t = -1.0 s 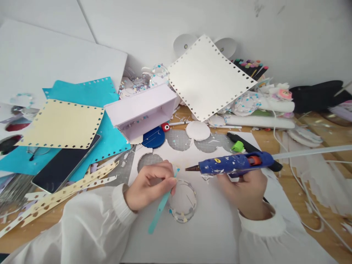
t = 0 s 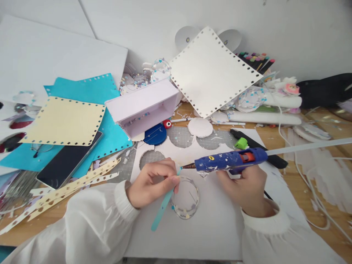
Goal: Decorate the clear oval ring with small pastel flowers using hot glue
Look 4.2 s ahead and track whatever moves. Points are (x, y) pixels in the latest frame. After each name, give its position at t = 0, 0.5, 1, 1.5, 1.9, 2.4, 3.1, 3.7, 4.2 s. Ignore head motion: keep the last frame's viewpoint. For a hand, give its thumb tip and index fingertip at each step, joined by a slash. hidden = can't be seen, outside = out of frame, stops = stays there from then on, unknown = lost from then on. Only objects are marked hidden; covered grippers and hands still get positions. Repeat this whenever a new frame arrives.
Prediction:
teal tweezers: (166, 200) (166, 201) (169, 200) (167, 195) (168, 196) (208, 198) (232, 186) (217, 198) (216, 201)
blue hot glue gun: (229, 161) (253, 154) (245, 162) stops
clear decorated oval ring: (185, 198) (185, 198) (185, 198) (185, 198) (185, 198) (185, 198) (172, 180) stops
small blue flower: (180, 168) (180, 167) (177, 165) (172, 158) (173, 158) (191, 156) (191, 181) (182, 190) (182, 188)
left hand: (183, 177)/(176, 197) (182, 176)/(177, 195) (179, 174)/(179, 192) (173, 164)/(176, 181) (174, 165)/(161, 182) (180, 169)/(182, 178) (168, 164)/(159, 173) stops
right hand: (220, 164)/(225, 166) (234, 159)/(247, 160) (239, 167)/(246, 166) (243, 220)/(226, 198) (175, 183)/(171, 186) (201, 175)/(195, 186) (212, 182)/(222, 196) (200, 192)/(193, 198) (199, 194)/(194, 201)

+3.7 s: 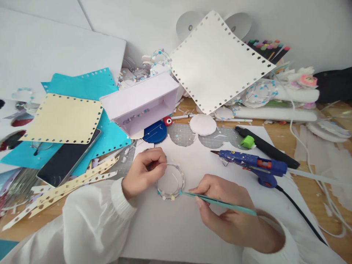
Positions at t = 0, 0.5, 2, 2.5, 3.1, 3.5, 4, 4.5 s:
teal tweezers: (219, 203) (218, 205) (227, 180) (221, 179) (219, 178) (219, 181) (220, 177) (209, 179)
clear decorated oval ring: (171, 181) (170, 180) (176, 174) (177, 172) (179, 173) (183, 176) (182, 172) (175, 172)
small blue flower: (181, 193) (181, 190) (183, 183) (185, 181) (184, 183) (184, 189) (186, 185) (180, 185)
left hand: (168, 163)/(158, 173) (166, 163)/(158, 173) (162, 154)/(158, 168) (164, 154)/(160, 167) (166, 154)/(160, 167) (168, 155)/(164, 166) (165, 153)/(162, 163) (170, 156)/(166, 166)
right hand: (200, 196)/(193, 202) (199, 197)/(194, 205) (207, 181)/(212, 178) (203, 180)/(208, 180) (203, 180)/(208, 180) (204, 183)/(210, 184) (207, 178)/(213, 178) (196, 181)/(199, 183)

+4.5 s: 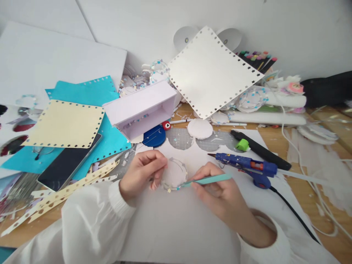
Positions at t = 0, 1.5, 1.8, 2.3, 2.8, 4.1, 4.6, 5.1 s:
teal tweezers: (206, 180) (226, 178) (228, 176) (212, 178) (198, 159) (209, 176) stops
clear decorated oval ring: (174, 175) (175, 185) (175, 189) (171, 194) stops
small blue flower: (179, 188) (180, 198) (180, 204) (176, 209) stops
left hand: (168, 159)/(165, 169) (175, 214)/(183, 169) (174, 222)/(183, 170) (150, 153)/(154, 157) (154, 167)/(153, 176) (172, 176)/(176, 180) stops
right hand: (194, 183)/(197, 185) (209, 176)/(212, 177) (209, 174)/(216, 172) (201, 173)/(200, 175) (190, 158)/(190, 160) (197, 174)/(207, 176) (198, 178)/(206, 179) (196, 177)/(206, 179)

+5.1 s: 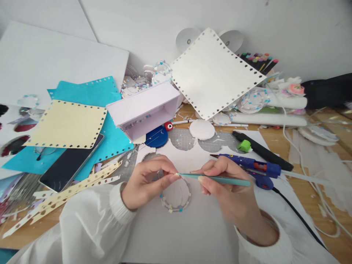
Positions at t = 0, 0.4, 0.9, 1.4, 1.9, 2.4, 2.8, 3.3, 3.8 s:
teal tweezers: (216, 179) (215, 195) (188, 196) (166, 183) (153, 206) (160, 207) (165, 210) stops
blue hot glue gun: (249, 164) (249, 164) (249, 164) (249, 164) (240, 160) (246, 175) (236, 173) (233, 173) (228, 169)
small white flower: (178, 175) (181, 166) (169, 163) (154, 148) (171, 163) (177, 170) (181, 176) stops
left hand: (177, 176)/(180, 180) (180, 180)/(186, 185) (181, 176)/(180, 189) (159, 155)/(163, 169) (171, 176)/(163, 194) (176, 184)/(167, 197) (177, 189)/(168, 200) stops
right hand: (201, 177)/(211, 180) (203, 189)/(201, 193) (194, 201)/(177, 196) (247, 208)/(241, 208) (240, 170)/(246, 164) (221, 173)/(229, 168) (219, 174)/(224, 173) (219, 176)/(222, 175) (219, 170)/(224, 167)

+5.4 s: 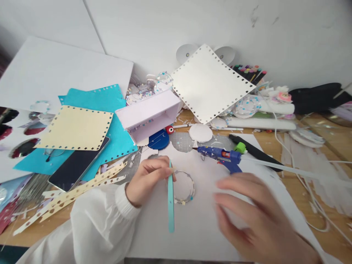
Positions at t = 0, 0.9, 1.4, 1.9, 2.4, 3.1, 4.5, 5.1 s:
teal tweezers: (171, 197) (234, 177) (238, 184) (234, 185) (233, 185) (227, 180) (229, 174) (226, 178)
small blue flower: (191, 197) (191, 197) (195, 188) (194, 188) (194, 189) (194, 191) (196, 195) (195, 194)
small white flower: (170, 159) (195, 163) (195, 177) (192, 178) (192, 179) (191, 181) (194, 183) (192, 184)
left hand: (174, 168)/(175, 182) (190, 209)/(192, 165) (185, 204)/(187, 169) (184, 204)/(186, 170) (185, 205)/(186, 172) (184, 207)/(186, 173) (183, 212)/(190, 175) (183, 211)/(188, 174)
right hand: (218, 202)/(211, 192) (216, 171)/(222, 172) (218, 179)/(225, 182) (214, 183)/(219, 183) (213, 183)/(217, 183) (210, 179)/(217, 181) (215, 173)/(222, 176) (212, 177)/(219, 180)

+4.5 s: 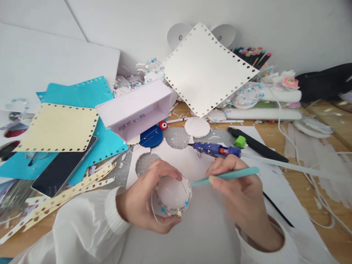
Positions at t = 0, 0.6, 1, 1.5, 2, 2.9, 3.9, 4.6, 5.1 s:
teal tweezers: (225, 176) (222, 181) (214, 178) (214, 178) (231, 187) (233, 190) (216, 202) (219, 204) (215, 197)
small blue flower: (186, 203) (186, 202) (186, 208) (186, 209) (184, 196) (186, 199) stops
small white flower: (186, 186) (184, 189) (184, 193) (186, 195) (184, 186) (185, 189) hidden hidden hidden
left hand: (175, 218)/(180, 178) (175, 217)/(179, 178) (177, 230)/(180, 178) (178, 229)/(185, 183) (175, 208)/(183, 178) (181, 217)/(187, 177) (182, 214)/(187, 179) (183, 217)/(186, 177) (181, 215)/(188, 180)
right hand: (209, 175)/(217, 178) (206, 180)/(213, 184) (208, 178)/(212, 179) (207, 178)/(212, 178) (210, 185)/(216, 187) (211, 185)/(215, 187) (198, 196)/(192, 202) (200, 198)/(193, 205) (198, 195)/(196, 197)

